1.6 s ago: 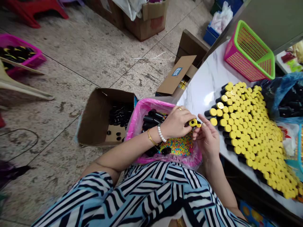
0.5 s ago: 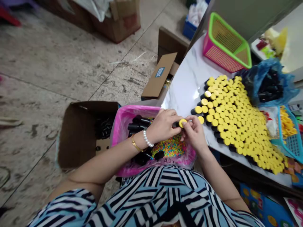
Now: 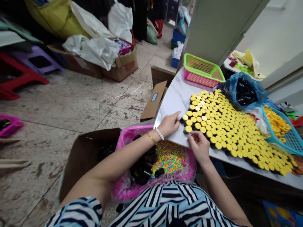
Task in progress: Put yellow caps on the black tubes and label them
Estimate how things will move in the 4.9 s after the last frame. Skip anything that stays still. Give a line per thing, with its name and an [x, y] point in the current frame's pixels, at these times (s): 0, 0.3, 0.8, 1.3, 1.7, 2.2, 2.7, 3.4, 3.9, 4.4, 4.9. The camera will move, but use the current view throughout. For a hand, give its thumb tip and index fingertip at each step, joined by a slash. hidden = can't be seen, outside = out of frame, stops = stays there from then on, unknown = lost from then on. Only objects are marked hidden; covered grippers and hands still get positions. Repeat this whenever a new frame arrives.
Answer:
cluster of yellow-capped black tubes: [230, 127] [230, 127] [231, 130] [230, 127] [227, 128] [228, 128] [238, 129] [232, 130] stops
left hand: [179, 123]/[182, 114] [181, 115]/[178, 106] [196, 94]/[196, 96] [197, 85]/[195, 86] [205, 85]/[204, 88] [208, 88]/[208, 89] [204, 86]/[207, 95] [163, 129]/[165, 127] [187, 121]/[187, 118] [164, 146]/[163, 139] [161, 162]/[162, 158]
right hand: [191, 137]/[192, 135] [185, 138]/[194, 123] [193, 110]/[200, 104] [204, 98]/[215, 92] [204, 96]/[211, 93] [204, 95]/[211, 93] [206, 108]/[209, 96] [185, 137]/[183, 131] [188, 135]/[185, 128] [192, 135]/[198, 128] [172, 167]/[171, 164]

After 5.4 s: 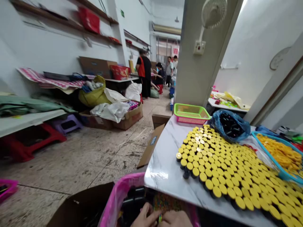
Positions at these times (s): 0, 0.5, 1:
black tube: [186, 174] [183, 169] [187, 187]
right hand: outside [190, 176]/[183, 172] [187, 189]/[191, 184]

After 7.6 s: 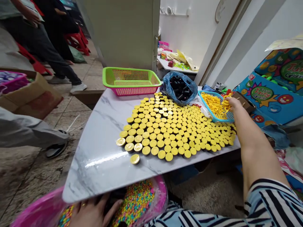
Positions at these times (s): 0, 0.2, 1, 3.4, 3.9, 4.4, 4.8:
handful of yellow caps: hidden [224, 100] [116, 212] hidden hidden hidden hidden
handful of yellow caps: hidden hidden hidden hidden hidden [155, 194] [138, 199]

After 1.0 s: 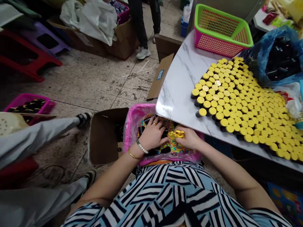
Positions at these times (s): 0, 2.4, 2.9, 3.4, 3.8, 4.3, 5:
handful of yellow caps: hidden hidden hidden [203, 143] [182, 137] stops
left hand: [170, 136]/[167, 127] [179, 128]/[178, 122] [176, 130]/[172, 121] [175, 134]/[175, 123] [167, 134]/[170, 122] [174, 134]/[177, 124] [173, 136]/[177, 126]

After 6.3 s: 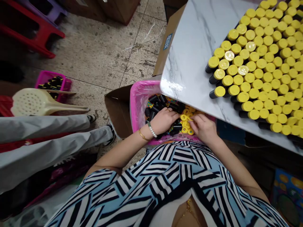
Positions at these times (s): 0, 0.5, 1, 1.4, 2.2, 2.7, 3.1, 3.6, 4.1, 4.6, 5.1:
black tube: [177, 119] [177, 118] [175, 117] [172, 114] [179, 88] [180, 88] [178, 88] [179, 89] [177, 90] [176, 85] [183, 89]
yellow cap: hidden [199, 124] [193, 125] [194, 126] [179, 85] [179, 85] [179, 84] [178, 85] [178, 86] [181, 83] [188, 86]
left hand: [175, 119]/[179, 117] [175, 123]/[181, 115] [171, 118]/[176, 114] [171, 117]/[176, 111] [176, 88]/[180, 81] [175, 87]/[179, 82] [174, 90]/[178, 84] [175, 82]/[180, 79] [175, 89]/[182, 78] [183, 91]/[180, 82] [187, 95]/[185, 89]
right hand: [192, 121]/[192, 120] [199, 122]/[199, 123] [192, 126]/[191, 123] [193, 125]/[190, 122] [177, 82]/[179, 77] [175, 80]/[178, 78] [175, 81]/[178, 79] [176, 79]/[183, 80] [178, 81]/[184, 81] [192, 97]/[194, 92] [185, 84]/[192, 83]

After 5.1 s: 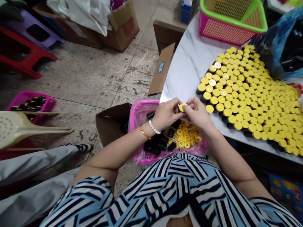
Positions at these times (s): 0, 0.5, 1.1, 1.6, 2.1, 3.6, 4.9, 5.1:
black tube: [178, 109] [195, 101] stops
yellow cap: [183, 107] [199, 98] stops
black tube: hidden hidden [174, 133] [174, 135] [172, 136] [171, 109] [174, 107] [174, 110]
left hand: [183, 115]/[181, 110] [194, 108]/[193, 99] [172, 136]/[174, 130] [172, 138]/[176, 133] [172, 140]/[177, 133] [172, 109]/[176, 106] [175, 102]/[178, 106] [175, 105]/[178, 104]
right hand: [181, 106]/[186, 105] [197, 122]/[196, 121] [182, 138]/[181, 135] [186, 137]/[185, 133] [181, 141]/[181, 135] [173, 109]/[175, 101] [175, 110]/[175, 100] [175, 111]/[177, 99]

